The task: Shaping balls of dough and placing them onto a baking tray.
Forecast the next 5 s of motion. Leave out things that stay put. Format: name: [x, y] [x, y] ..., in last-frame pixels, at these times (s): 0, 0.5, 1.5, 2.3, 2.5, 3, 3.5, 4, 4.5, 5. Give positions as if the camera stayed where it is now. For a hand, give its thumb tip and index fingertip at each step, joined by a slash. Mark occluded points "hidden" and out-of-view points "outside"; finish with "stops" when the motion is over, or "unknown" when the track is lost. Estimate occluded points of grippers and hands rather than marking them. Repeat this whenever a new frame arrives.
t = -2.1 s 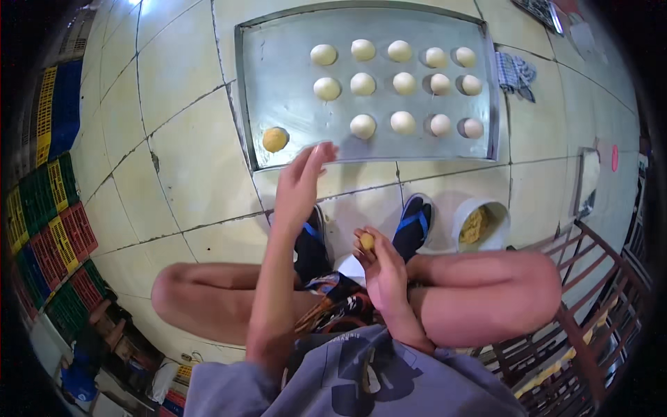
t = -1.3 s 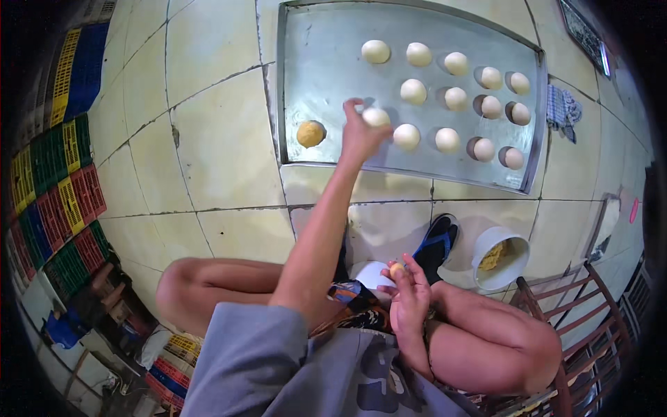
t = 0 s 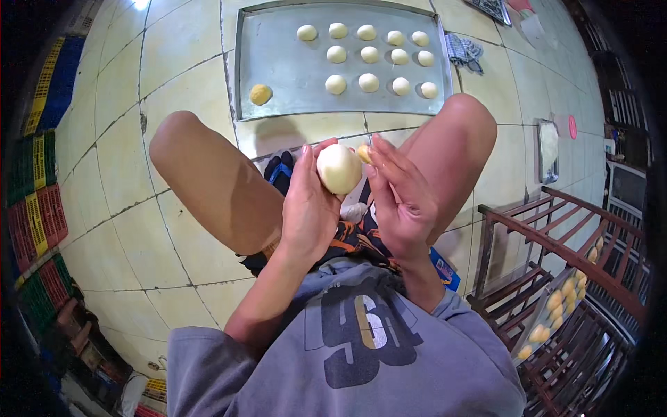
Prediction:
round dough ball: [339, 169] [339, 163] [348, 205] [334, 204] [333, 208] [316, 205] [313, 198] [308, 191] [303, 184] [305, 181]
small piece of yellow paste: [365, 153] [351, 163] [335, 219] [331, 207] [336, 210] [320, 205] hidden hidden hidden hidden
left hand: [302, 149]/[336, 140] [322, 153]/[344, 142] [353, 240]/[355, 193] [350, 242]/[351, 189] [348, 244]/[347, 192] [342, 234]/[340, 188] [285, 171]/[315, 170] [276, 171]/[305, 163] [268, 173]/[300, 156] [281, 165]/[300, 150]
right hand: [370, 177]/[370, 150] [350, 205]/[362, 164] [343, 209]/[327, 172] [340, 195]/[328, 164] [339, 186]/[333, 153] [334, 179]/[336, 148] [328, 186]/[338, 152] [328, 182]/[341, 151] [331, 178]/[342, 148] [335, 182]/[343, 147]

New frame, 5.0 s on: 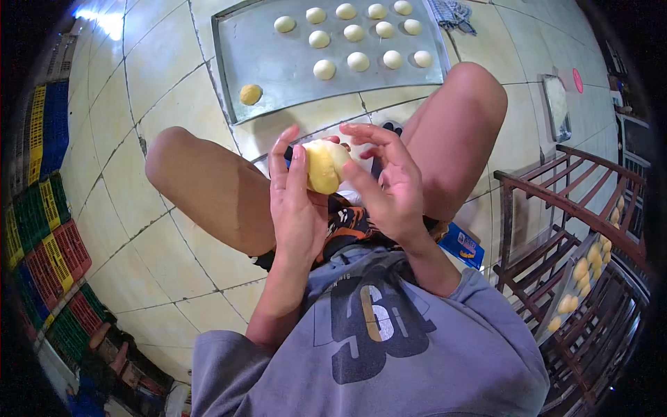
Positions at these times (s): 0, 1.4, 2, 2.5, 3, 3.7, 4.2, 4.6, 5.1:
round dough ball: [324, 166] [332, 161] [337, 183] [336, 177] [345, 169] [270, 80] [241, 58] stops
left hand: [296, 153]/[313, 134] [295, 154]/[314, 139] [309, 158]/[330, 151] [301, 160]/[327, 151] [310, 163]/[332, 149] [249, 74]/[263, 78] [274, 96]/[280, 98] [306, 122]/[313, 123] [299, 142]/[309, 144]
right hand: [354, 162]/[357, 124] [360, 157]/[366, 128] [341, 164]/[352, 126] [352, 157]/[352, 131] [367, 141]/[361, 123] [287, 75]/[280, 76] [523, 110]/[515, 94] [452, 164]/[454, 161] [425, 158]/[430, 153]

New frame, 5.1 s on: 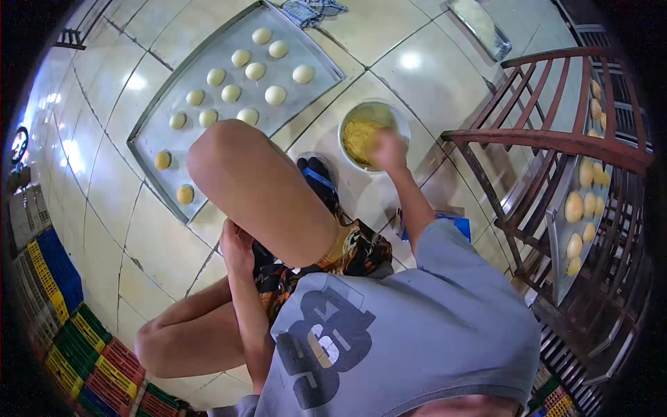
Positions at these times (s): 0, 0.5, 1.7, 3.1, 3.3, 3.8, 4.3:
round dough ball: [177, 121] [177, 121] [177, 121] [201, 171] [209, 203] [203, 250] [206, 260]
small piece of yellow paste: hidden hidden [216, 273] [257, 212] [239, 225] [195, 269] [203, 282]
left hand: [230, 216]/[241, 212] [227, 217]/[238, 210] [188, 249]/[192, 212] [179, 171]/[194, 163] [173, 206]/[193, 187] [166, 276]/[179, 242] [201, 285]/[183, 250]
right hand: [369, 153]/[372, 144] [390, 144]/[391, 138] [237, 303]/[207, 281] [256, 218]/[259, 204] [239, 233]/[238, 208] [213, 277]/[191, 269] [212, 276]/[191, 246]

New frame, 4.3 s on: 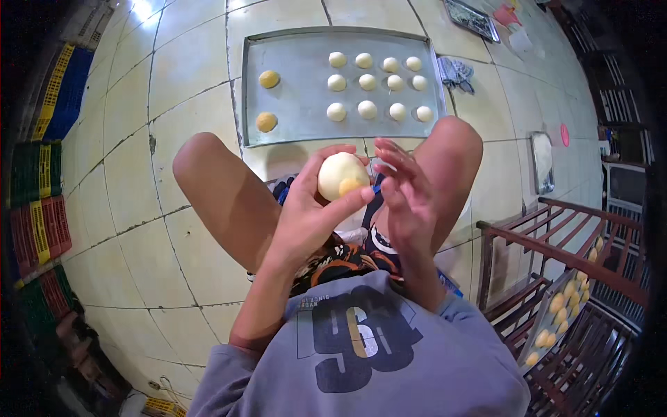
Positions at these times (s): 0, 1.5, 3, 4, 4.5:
round dough ball: [342, 176] [353, 201] [324, 193] [324, 174] [325, 197]
small piece of yellow paste: [351, 188] [361, 200] hidden hidden hidden
left hand: [361, 187]/[348, 150] [367, 208]/[367, 180] [297, 171]/[324, 164] [288, 170]/[305, 151] [300, 178]/[317, 164]
right hand: [377, 187]/[380, 152] [368, 180]/[358, 155] [340, 178]/[349, 150] [350, 188]/[351, 165] [340, 180]/[341, 160]

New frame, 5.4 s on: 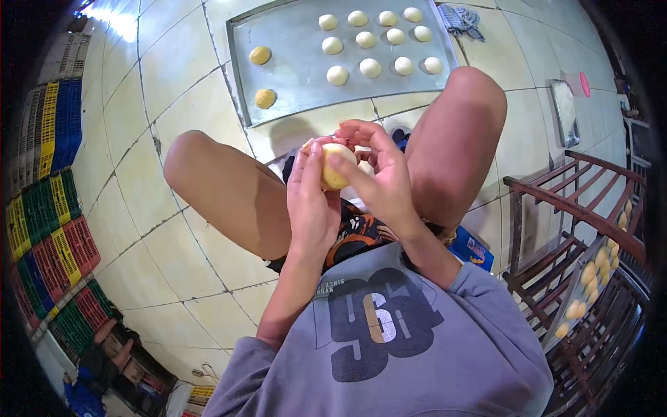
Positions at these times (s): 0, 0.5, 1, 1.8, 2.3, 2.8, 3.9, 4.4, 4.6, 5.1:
round dough ball: [337, 166] [330, 168] [327, 165] [323, 157] [295, 131] [266, 37] [260, 25] stops
left hand: [313, 148]/[332, 140] [302, 152]/[319, 139] [293, 153]/[315, 138] [284, 147]/[309, 124] [286, 137]/[325, 131] [360, 193]/[322, 161] [384, 161]/[382, 137] [384, 177]/[381, 149] [395, 185]/[392, 156] [372, 103]/[404, 101]
right hand: [334, 158]/[338, 130] [334, 150]/[343, 124] [342, 143]/[349, 119] [342, 124]/[338, 93] [346, 183]/[320, 143] [280, 62]/[280, 44] [443, 171]/[447, 175] [443, 169]/[446, 176] [441, 168]/[446, 174] [451, 162]/[457, 137]

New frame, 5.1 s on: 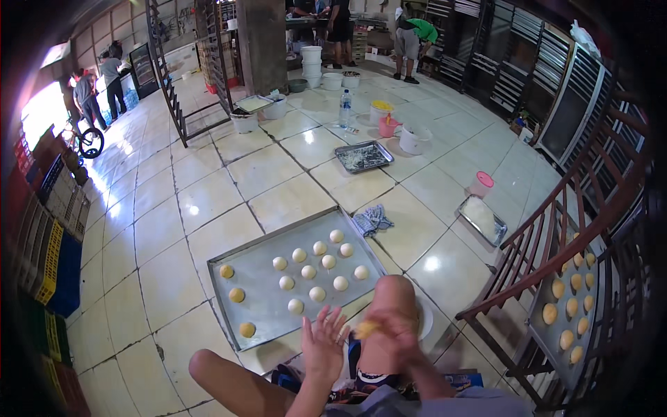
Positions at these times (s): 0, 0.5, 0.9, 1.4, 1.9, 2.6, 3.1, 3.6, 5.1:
round dough ball: [295, 305] [295, 305] [295, 305] [295, 305] [300, 310] [318, 343] [344, 332] [373, 317] [386, 348]
small piece of yellow paste: [366, 328] [360, 336] [354, 342] [349, 348] [367, 361] [331, 323] [359, 306] [369, 302] [378, 336]
left hand: [307, 318]/[328, 310] [283, 341]/[296, 318] [262, 346]/[268, 319] [291, 313]/[299, 312] [312, 317]/[307, 311] [335, 329]/[334, 318] [358, 310]/[360, 302] [371, 304]/[373, 303] [377, 337]/[379, 335]
right hand: [375, 334]/[370, 317] [322, 368]/[308, 344] [330, 389]/[313, 368] [356, 341]/[345, 339] [371, 357]/[364, 352] [340, 331]/[331, 317] [373, 307]/[365, 297] [417, 314]/[411, 304] [406, 345]/[401, 332]

